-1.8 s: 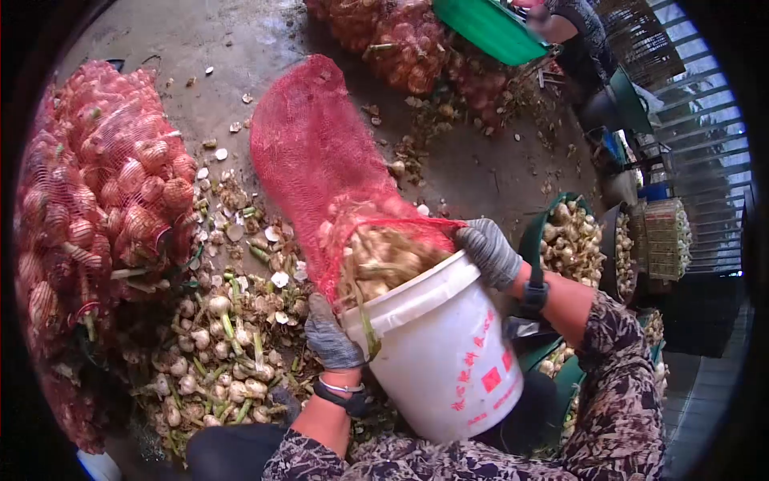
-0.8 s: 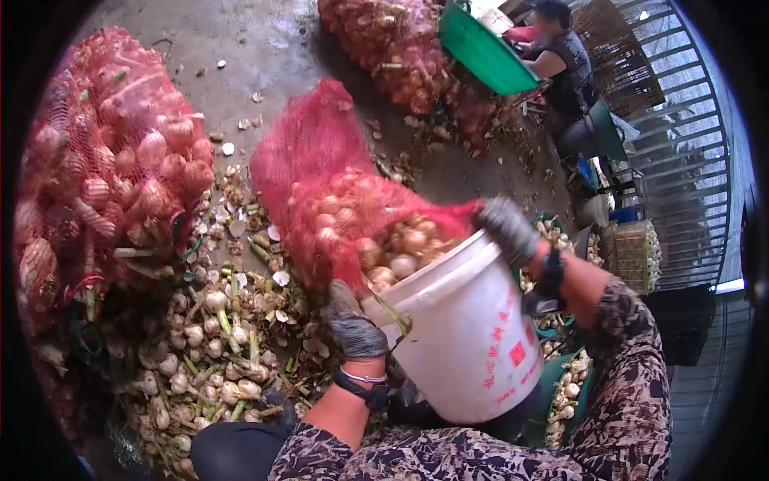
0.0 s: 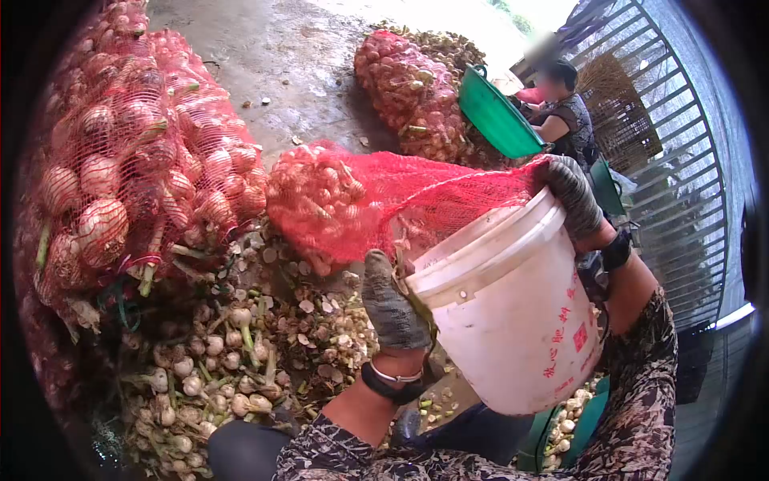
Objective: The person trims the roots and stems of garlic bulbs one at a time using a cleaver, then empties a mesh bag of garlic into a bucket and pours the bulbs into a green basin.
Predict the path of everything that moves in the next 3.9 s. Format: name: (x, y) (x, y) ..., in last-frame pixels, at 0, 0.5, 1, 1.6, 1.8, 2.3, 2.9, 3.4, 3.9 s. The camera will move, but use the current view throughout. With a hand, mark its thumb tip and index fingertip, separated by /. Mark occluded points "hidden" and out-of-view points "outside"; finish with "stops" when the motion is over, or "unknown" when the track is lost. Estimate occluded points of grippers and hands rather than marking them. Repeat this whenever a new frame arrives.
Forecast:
white plastic bucket with red print: (508, 307) (471, 295) (439, 311) (473, 337) (496, 324) (476, 272) stops
partly filled red mesh bag: (367, 202) (360, 184) (336, 164) (287, 210) (268, 221) (288, 221) (292, 215) stops
handful of stemmed garlic bulbs: hidden hidden hidden (412, 231) (412, 231) (412, 231) (412, 231) (418, 231) (405, 254)
left hand: (365, 250)/(394, 245) (380, 229)/(396, 231) (345, 11)/(359, 28) (234, 56)/(246, 59) (215, 99)/(220, 105) (337, 200)/(347, 170) (419, 273)/(420, 248) (425, 237)/(427, 220) (418, 255)/(415, 248)
right hand: (548, 161)/(531, 166) (528, 192)/(506, 211) (492, 303)/(493, 280) (494, 307)/(485, 296) (518, 291)/(514, 281) (507, 290)/(505, 291) stops

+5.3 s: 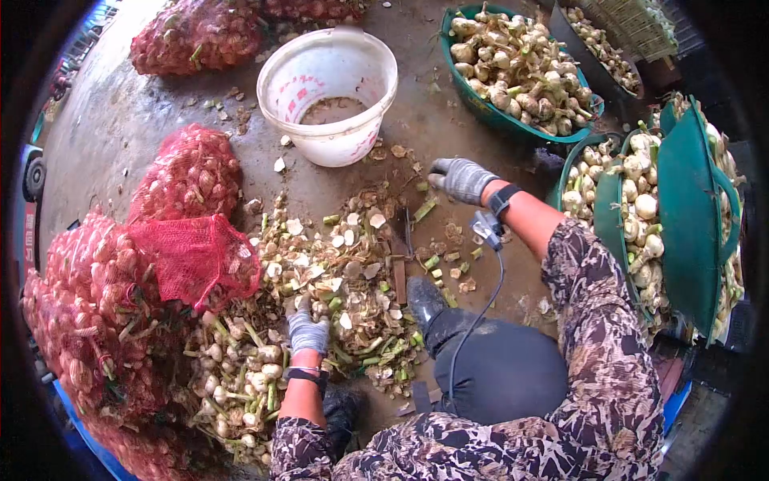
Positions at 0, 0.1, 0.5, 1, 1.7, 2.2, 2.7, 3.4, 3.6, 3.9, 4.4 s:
wooden-handled cleaver: (402, 239) (402, 239) (402, 239) (402, 239) (400, 233) (403, 232) (403, 224) (399, 222) (400, 222) (401, 225) (414, 231)
handful of stemmed garlic bulbs: hidden hidden hidden hidden (328, 290) (323, 305) (219, 312) hidden hidden hidden hidden
left hand: (321, 315)/(308, 294) (322, 313)/(308, 294) (325, 306)/(308, 296) (318, 317)/(302, 302) (348, 297)/(336, 274) (337, 303)/(333, 283) (229, 297)/(229, 297) (153, 249)/(146, 237) (116, 221)/(111, 218) (146, 206)/(143, 205) (299, 292)/(295, 277)
right hand: (431, 175)/(437, 173) (406, 178)/(409, 174) outside (540, 122)/(533, 102) (396, 278)/(411, 267) (401, 257)/(414, 249) (415, 255)/(420, 244) (412, 259)/(422, 240) (412, 259)/(422, 241) (412, 260)/(421, 244) (409, 242)/(420, 234)

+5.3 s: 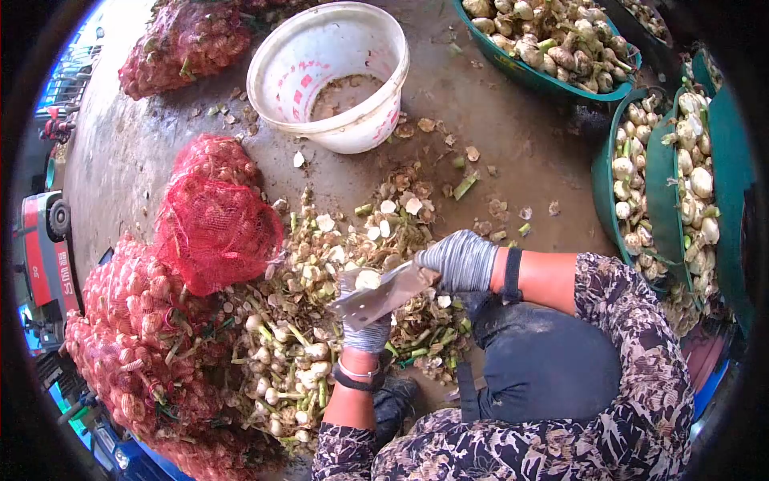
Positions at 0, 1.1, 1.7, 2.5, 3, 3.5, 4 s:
wooden-handled cleaver: (382, 295) (411, 246) (414, 258) (382, 316) (385, 308) (411, 268) (402, 247)
garlic bulb: hidden hidden (306, 353) (359, 300) (360, 294) (252, 300) (213, 218)
left hand: (386, 285)/(369, 266) (379, 274)/(369, 263) (322, 348)/(320, 343) (371, 310)/(366, 293) (376, 303)/(366, 285) (253, 298)/(257, 292) (211, 210)/(217, 209)
right hand: (438, 274)/(428, 265) (460, 249)/(457, 237) (452, 267)/(453, 253) (439, 292)/(429, 282) (445, 289)/(436, 280) (456, 274)/(452, 260) (439, 256)/(438, 245)

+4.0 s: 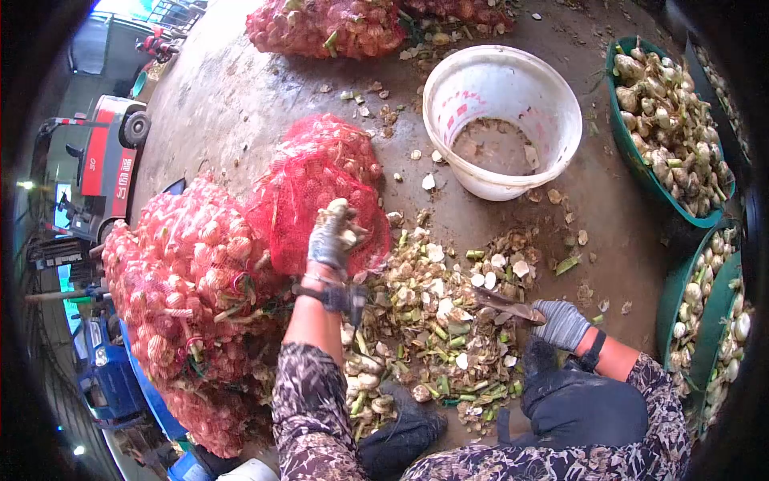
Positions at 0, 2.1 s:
wooden-handled cleaver: (505, 304) (501, 346)
left hand: (341, 203)/(344, 202) (352, 463)/(361, 448)
right hand: (533, 324)/(535, 314) (519, 361)/(520, 347)

